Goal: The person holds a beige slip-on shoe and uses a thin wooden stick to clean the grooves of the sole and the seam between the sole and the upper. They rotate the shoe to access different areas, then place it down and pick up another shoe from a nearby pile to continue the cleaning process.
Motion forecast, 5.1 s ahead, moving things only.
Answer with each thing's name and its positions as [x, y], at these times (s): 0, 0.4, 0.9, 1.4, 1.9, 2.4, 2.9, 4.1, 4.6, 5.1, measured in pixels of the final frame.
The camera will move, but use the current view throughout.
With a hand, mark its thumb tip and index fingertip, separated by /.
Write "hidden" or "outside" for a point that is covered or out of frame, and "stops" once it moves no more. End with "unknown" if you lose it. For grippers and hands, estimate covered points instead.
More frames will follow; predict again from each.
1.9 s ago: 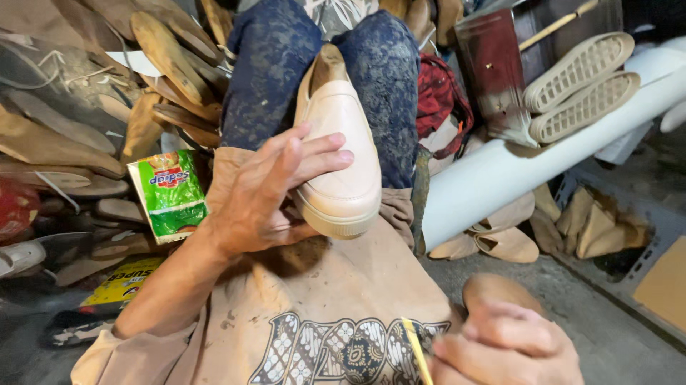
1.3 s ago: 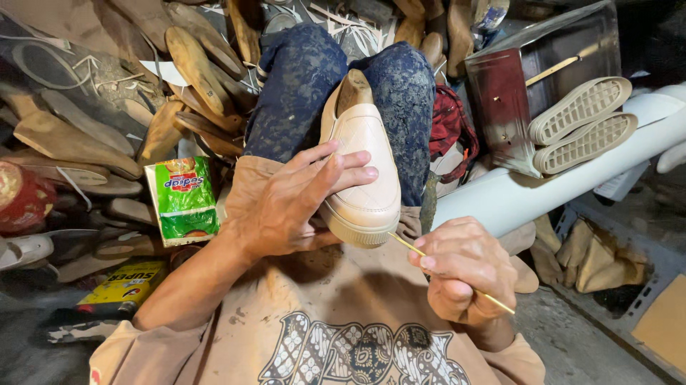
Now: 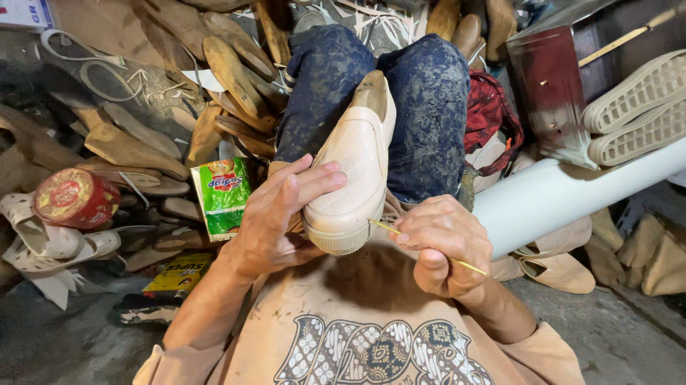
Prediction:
beige slip-on shoe upper on wooden last: [354, 155] [335, 149] [322, 146] [317, 144] [317, 147] [315, 147] [318, 145] [322, 146] [318, 143] [318, 154]
beige rubber sole: [341, 241] [324, 225] [336, 184] [326, 182] [328, 186] [325, 187] [326, 185] [331, 185] [325, 178] [325, 190]
thin wooden stick: [429, 247] [393, 223] [362, 208] [383, 364] [339, 224] [339, 203] [365, 178] [405, 155] [430, 291] [417, 203]
left hand: [345, 253]/[291, 193] [321, 246]/[287, 190] [302, 236]/[272, 195] [280, 237]/[253, 192] [291, 234]/[260, 196] [290, 231]/[259, 195] [286, 228]/[257, 191] [286, 220]/[253, 189] [272, 217]/[242, 178] [278, 230]/[246, 193]
right hand: [433, 261]/[404, 246] [397, 241]/[370, 226] [367, 220]/[345, 210] [466, 341]/[447, 351] [340, 244]/[320, 227] [347, 218]/[331, 208] [370, 191]/[356, 186] [405, 167]/[392, 161] [409, 303]/[409, 267] [410, 245]/[399, 218]

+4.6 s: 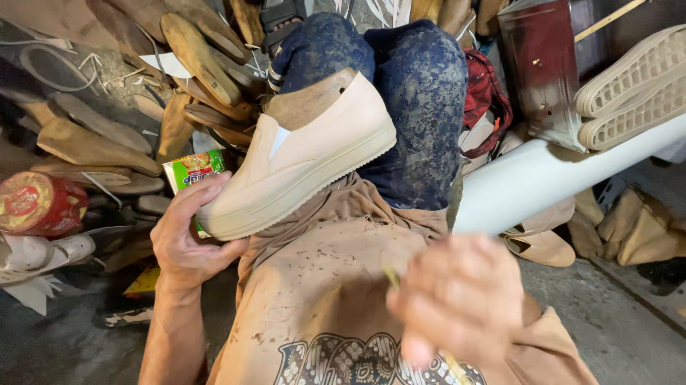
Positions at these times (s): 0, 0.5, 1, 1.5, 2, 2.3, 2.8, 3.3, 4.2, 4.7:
beige slip-on shoe upper on wooden last: [299, 150] [299, 162] [301, 162] [303, 162] [301, 161] [307, 163] [309, 258] [321, 274] [330, 252] [323, 296]
beige rubber sole: [309, 188] [309, 201] [310, 201] [310, 201] [309, 201] [314, 205] [335, 307] [343, 320] [401, 326] [354, 359]
thin wooden stick: [429, 332] [414, 236] [417, 171] [436, 152] [434, 144] [413, 153] [416, 264] [415, 241] outside outside
left hand: [253, 235]/[216, 196] [261, 248]/[222, 212] [258, 246]/[222, 211] [258, 244]/[221, 211] [258, 241]/[218, 210] [259, 241]/[221, 207] [367, 333]/[302, 256] [344, 369]/[288, 309] [436, 351]/[421, 261] [374, 367]/[323, 279]
right hand: [405, 334]/[403, 293] [404, 273]/[391, 239] [421, 174]/[400, 169] [444, 155]/[421, 154] [443, 146]/[417, 148] [423, 166]/[401, 138] [403, 322]/[404, 243] [393, 306]/[408, 220] outside/[414, 353] outside/[410, 370]

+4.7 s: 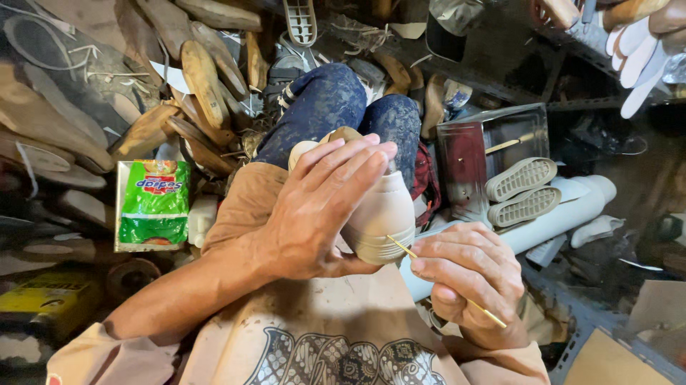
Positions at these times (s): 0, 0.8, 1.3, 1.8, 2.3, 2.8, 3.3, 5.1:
beige slip-on shoe upper on wooden last: [370, 192] [290, 198] [255, 206] [235, 207] [249, 202] [239, 207] [231, 201] [349, 169]
beige rubber sole: [383, 248] [315, 232] [282, 234] [258, 238] [276, 233] [262, 236] [251, 231] [358, 200]
thin wooden stick: [446, 281] [368, 235] [355, 255] [285, 352] [296, 274] [317, 228] [311, 222] [441, 270]
left hand: [389, 269]/[382, 167] [281, 299]/[237, 209] [234, 293]/[191, 229] [208, 291]/[169, 223] [236, 286]/[207, 221] [203, 283]/[176, 222] [199, 281]/[159, 215] [296, 216]/[295, 166]
right hand: [444, 296]/[419, 267] [374, 245]/[347, 240] [349, 279]/[324, 265] [326, 368]/[306, 358] [291, 284]/[268, 274] [317, 233]/[301, 230] [312, 227]/[295, 225] [442, 298]/[421, 266]

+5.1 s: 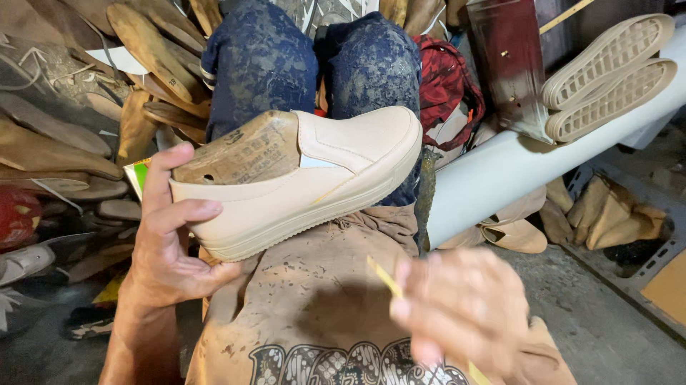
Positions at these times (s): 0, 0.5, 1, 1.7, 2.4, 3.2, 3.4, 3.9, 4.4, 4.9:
beige slip-on shoe upper on wooden last: [298, 173] [309, 179] [305, 180] [300, 177] [293, 170] [300, 160] [324, 154] [357, 205] [343, 214] [342, 204]
beige rubber sole: [319, 214] [325, 219] [323, 222] [315, 224] [307, 217] [311, 203] [328, 194] [380, 290] [374, 301] [298, 215]
thin wooden stick: [427, 321] [426, 224] [461, 201] [475, 187] [479, 163] [487, 129] [429, 142] [449, 245] outside [415, 346]
left hand: [244, 255]/[209, 212] [245, 255]/[224, 222] [245, 259]/[221, 230] [244, 261]/[218, 226] [230, 239]/[215, 210] [229, 217]/[221, 166] [234, 202]/[237, 131] [388, 313]/[363, 250] [379, 298]/[362, 253] [385, 274]/[409, 246]
right hand: [423, 372]/[400, 312] [430, 229]/[402, 218] [466, 202]/[437, 197] [478, 188]/[448, 187] [487, 165]/[455, 171] [483, 177]/[470, 134] [400, 174]/[414, 137] [392, 271]/[433, 236] outside/[453, 356] [391, 354]/[394, 318]

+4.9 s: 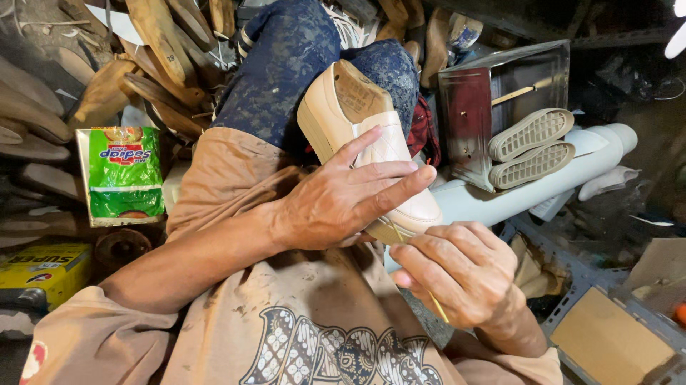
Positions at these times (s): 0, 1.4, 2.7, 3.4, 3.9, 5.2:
beige slip-on shoe upper on wooden last: [370, 144] [342, 168] [146, 106] [130, 96] [152, 125] [249, 148]
beige rubber sole: [327, 150] [342, 267] [177, 258] [154, 234] [142, 288] [222, 274]
thin wooden stick: [419, 273] [402, 195] [389, 179] [397, 383] [422, 370] [422, 370]
left hand: [392, 218]/[424, 183] [289, 225]/[251, 139] [70, 91]/[130, 79] [46, 87]/[113, 73] [37, 112]/[149, 85] [183, 123]/[235, 109]
right hand: [398, 279]/[397, 255] [359, 237]/[388, 211] [387, 185]/[386, 167] outside [353, 326]/[370, 293] [307, 201]/[289, 163]

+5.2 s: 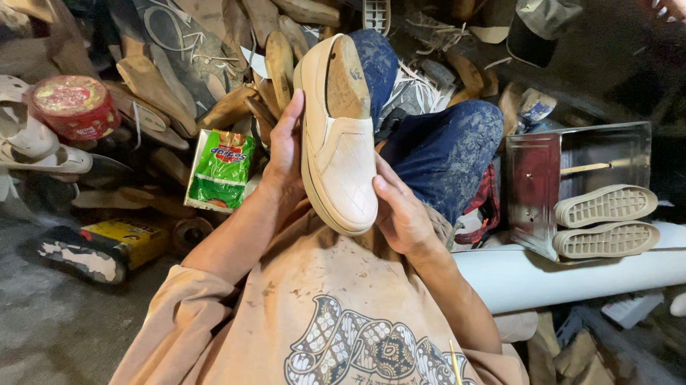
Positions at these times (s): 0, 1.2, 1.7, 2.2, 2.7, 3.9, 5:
beige slip-on shoe upper on wooden last: [341, 130] [384, 155] [441, 147] [464, 133] [375, 111] [412, 147] [414, 112]
beige rubber sole: [313, 187] [357, 166] [361, 143] [446, 162] stops
left hand: [305, 96]/[339, 101] [362, 113]/[356, 104] [273, 103]/[319, 92] [351, 149]/[319, 80] [354, 122]/[393, 112] [363, 107]/[400, 116] [404, 186]/[360, 63]
right hand: [375, 185]/[365, 155] [410, 149]/[397, 134] [470, 131]/[424, 124] [501, 121]/[482, 110] [473, 154]/[479, 125] [406, 198]/[447, 156] [370, 240]/[454, 179]

